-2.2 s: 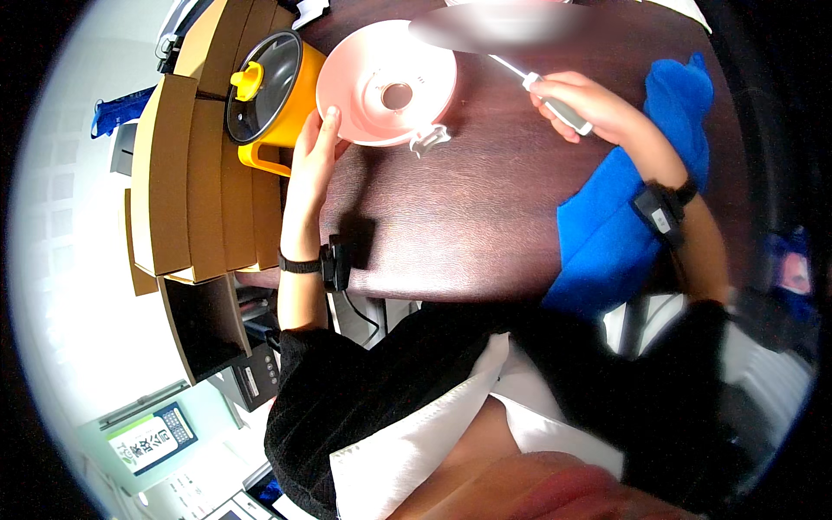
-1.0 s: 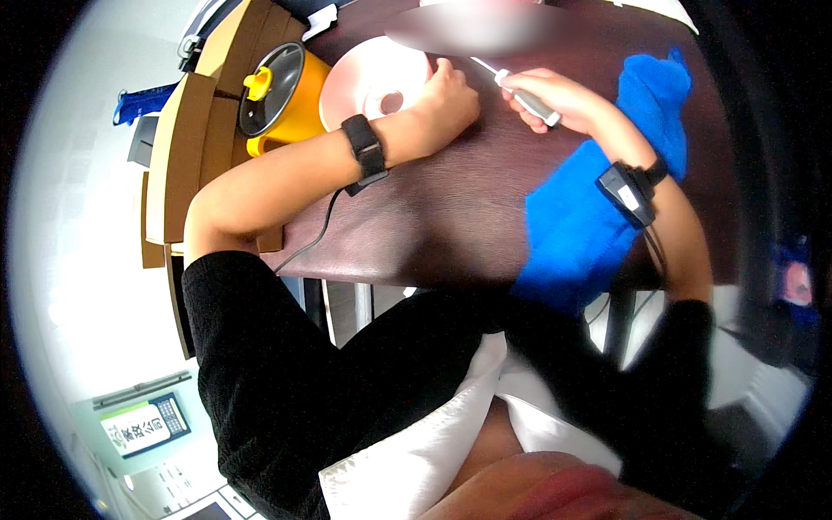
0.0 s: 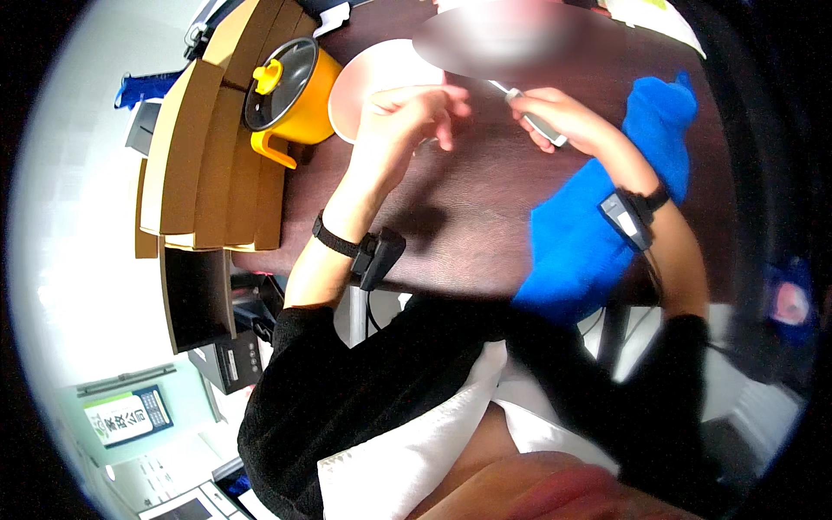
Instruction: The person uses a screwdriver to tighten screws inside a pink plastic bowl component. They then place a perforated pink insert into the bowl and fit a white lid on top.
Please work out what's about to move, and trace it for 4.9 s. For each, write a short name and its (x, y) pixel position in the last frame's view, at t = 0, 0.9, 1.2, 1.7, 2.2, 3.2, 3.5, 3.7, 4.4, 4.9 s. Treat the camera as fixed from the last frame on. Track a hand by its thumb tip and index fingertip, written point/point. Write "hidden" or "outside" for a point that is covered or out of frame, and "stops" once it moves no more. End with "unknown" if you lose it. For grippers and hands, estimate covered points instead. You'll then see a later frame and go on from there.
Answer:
grey and white screwdriver: (517, 100) (377, 89) (379, 97) (394, 90) (392, 93) (387, 98) (389, 99) (385, 101) (386, 108) (388, 109)
small metal screw: hidden (286, 95) (284, 98) (297, 96) (300, 97) (292, 96) (296, 96) (296, 93) (299, 95) (309, 95)
left hand: (437, 99)/(459, 97) (271, 101)/(283, 77) (274, 104)/(282, 81) (285, 102)/(295, 79) (288, 101)/(296, 80) (278, 105)/(304, 79) (280, 104)/(306, 77) (281, 104)/(304, 75) (281, 104)/(315, 74) (273, 107)/(322, 75)
right hand: (511, 98)/(519, 120) (391, 105)/(405, 89) (395, 112)/(401, 93) (412, 107)/(410, 82) unknown

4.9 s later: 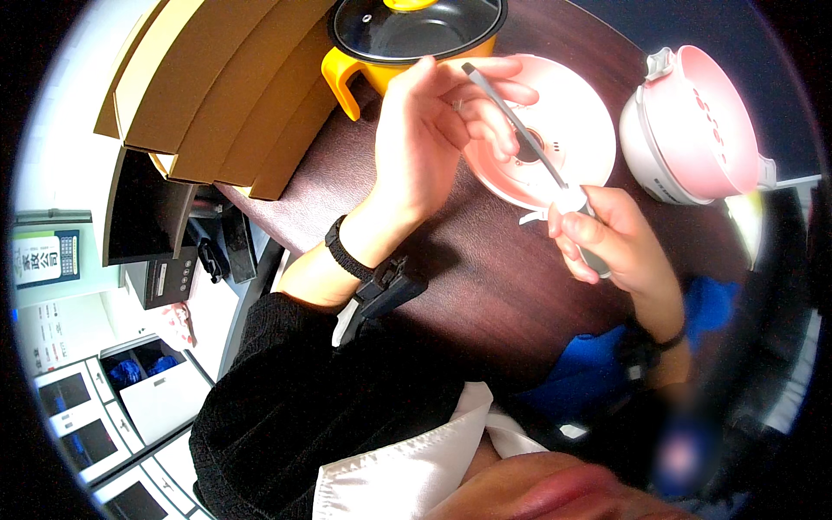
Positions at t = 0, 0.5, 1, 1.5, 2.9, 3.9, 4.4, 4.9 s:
grey and white screwdriver: (555, 177) (640, 146) (643, 161) (616, 157) (650, 209) (655, 199) stops
small metal screw: (467, 66) hidden hidden hidden (544, 137) (545, 135) (546, 136) hidden
left hand: (423, 51)/(513, 63) (502, 95)/(531, 120) (567, 263)/(565, 249) (573, 261)/(578, 254) (533, 132)/(537, 134) (533, 128)/(529, 127) (540, 132)/(525, 125) (540, 134)/(524, 124)
right hand: (562, 214)/(553, 234) (623, 160)/(610, 188) (632, 171)/(633, 176) (621, 190)/(627, 173) (660, 244)/(659, 219) (663, 238)/(669, 234) stops

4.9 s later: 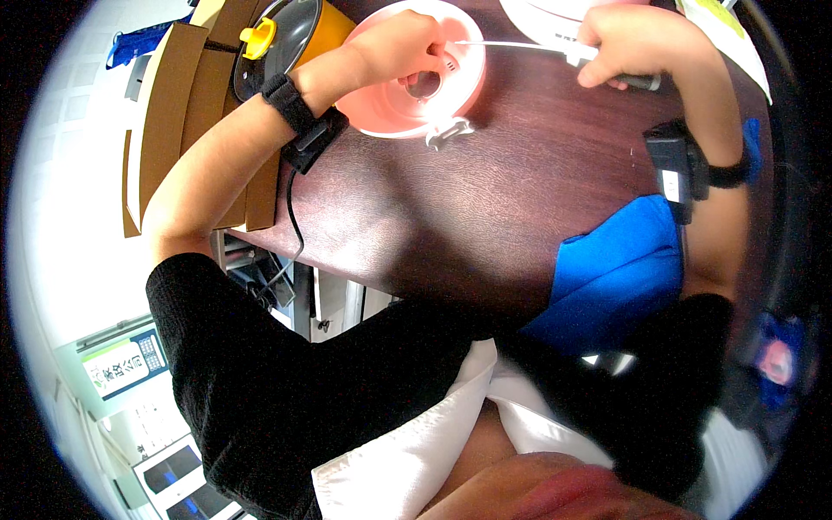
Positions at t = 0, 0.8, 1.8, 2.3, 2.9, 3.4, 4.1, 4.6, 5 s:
grey and white screwdriver: (562, 49) (568, 50) (566, 48) (564, 49) (575, 78) (607, 170) stops
pink plastic bowl: (411, 78) (411, 78) (411, 78) (411, 78) (411, 78) (411, 78) (411, 78) (403, 70) (451, 65)
small metal screw: hidden hidden hidden hidden hidden (460, 113) hidden hidden (463, 63)
left hand: (444, 65)/(428, 65) (445, 66)/(444, 60) (440, 69)/(437, 64) (439, 71)/(438, 69) (400, 78)/(395, 72) (444, 113)/(433, 97) (389, 89)/(374, 79) (359, 79)/(332, 57) (401, 94)/(392, 80)
right hand: (593, 81)/(616, 82) (595, 81)/(625, 85) (593, 81)/(618, 83) (590, 83)/(621, 86) (604, 106)/(600, 79) (467, 111)/(477, 110) (444, 66)/(453, 64) (465, 63)/(471, 57) (465, 56)/(477, 52)

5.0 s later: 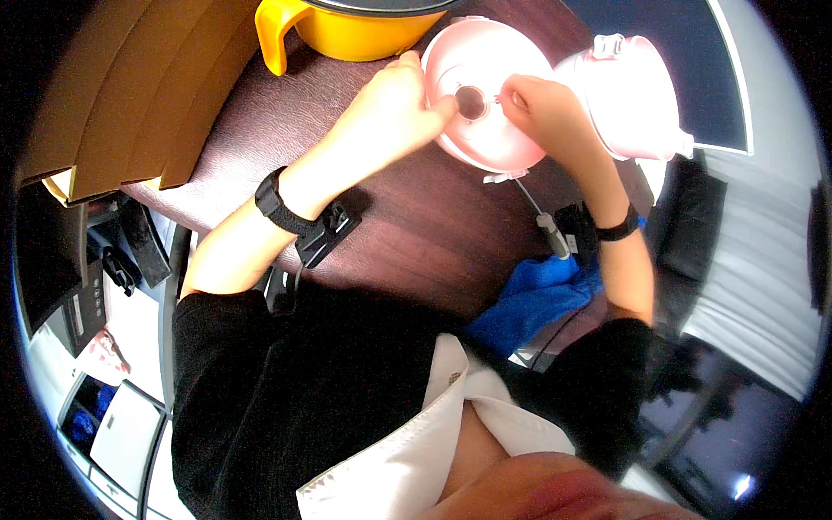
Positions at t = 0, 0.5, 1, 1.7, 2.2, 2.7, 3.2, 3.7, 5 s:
pink plastic bowl: (486, 95) (501, 125) (508, 133) (515, 139) (519, 141) (524, 147) stops
small metal screw: (495, 100) (499, 117) (500, 121) hidden hidden hidden hidden hidden hidden
left hand: (444, 100)/(426, 71) (472, 116)/(472, 56) (482, 147)/(500, 69) (479, 157)/(513, 77) (478, 163)/(520, 86) (481, 171)/(528, 93) (485, 179)/(530, 100) stops
right hand: (505, 99)/(513, 100) (503, 126)/(511, 128) (504, 126)/(515, 126) (513, 132)/(523, 135) (514, 133)/(522, 136) (519, 135)/(526, 138) (522, 137)/(524, 134) (518, 143)/(525, 143) (525, 138)/(530, 141)

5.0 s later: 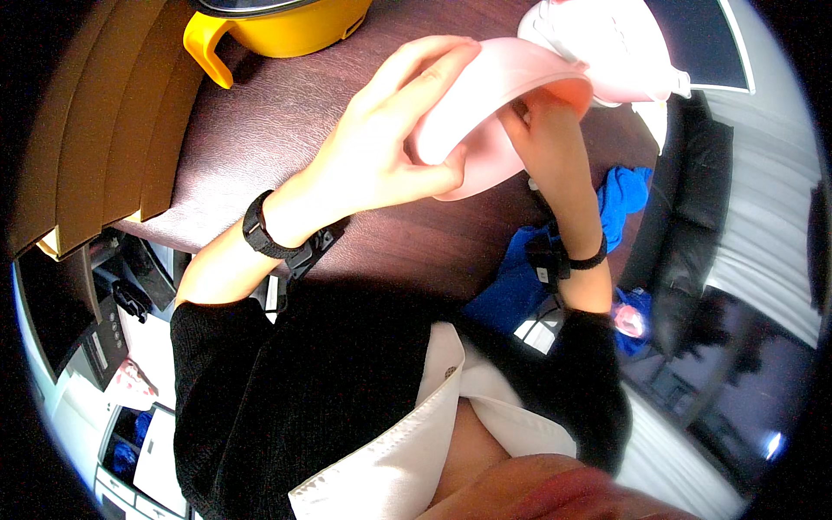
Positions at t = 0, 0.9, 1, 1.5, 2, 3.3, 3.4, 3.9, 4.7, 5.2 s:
right hand: (499, 101)/(508, 103) (502, 99)/(505, 97) (502, 98)/(504, 98) (502, 96)/(501, 107) (497, 103)/(498, 112) (492, 98)/(479, 115) (490, 104)/(475, 124) (483, 105)/(483, 100) (483, 98)/(483, 101) (475, 101)/(481, 107)

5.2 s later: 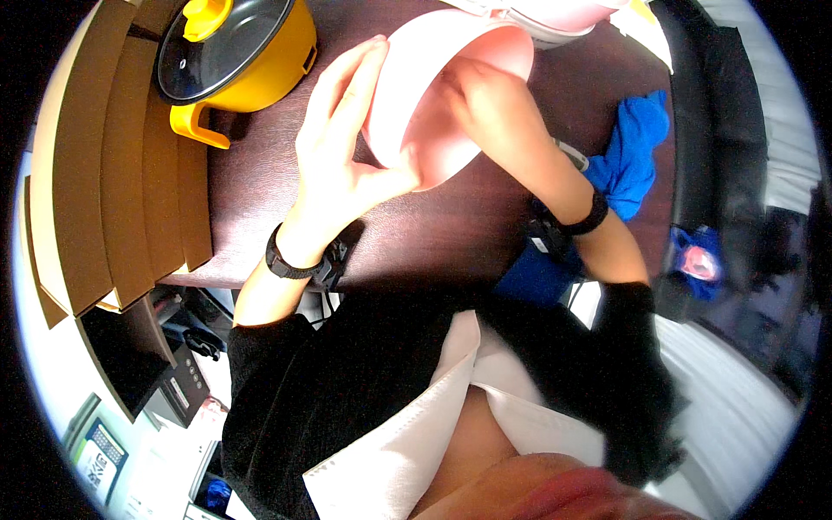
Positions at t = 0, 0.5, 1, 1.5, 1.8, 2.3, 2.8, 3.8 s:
grey and white screwdriver: (562, 148) (562, 148) (539, 136) (558, 126) (496, 93) (493, 94) (501, 85) (492, 106)
pink plastic bowl: (445, 96) (447, 94) (407, 70) (397, 71) (401, 73) (405, 73) (412, 77) (411, 76)
left hand: (414, 141)/(383, 45) (411, 144)/(386, 44) (373, 88)/(326, 23) (368, 84)/(322, 22) (373, 90)/(330, 20) (378, 96)/(333, 22) (372, 115)/(352, 19) (373, 124)/(351, 16)
right hand: (444, 80)/(456, 84) (443, 68)/(442, 85) (550, 135)/(567, 117) (562, 149)/(571, 131) (516, 117)/(529, 97) (510, 118)/(522, 101) (519, 105)/(532, 91) (505, 102)/(494, 139)

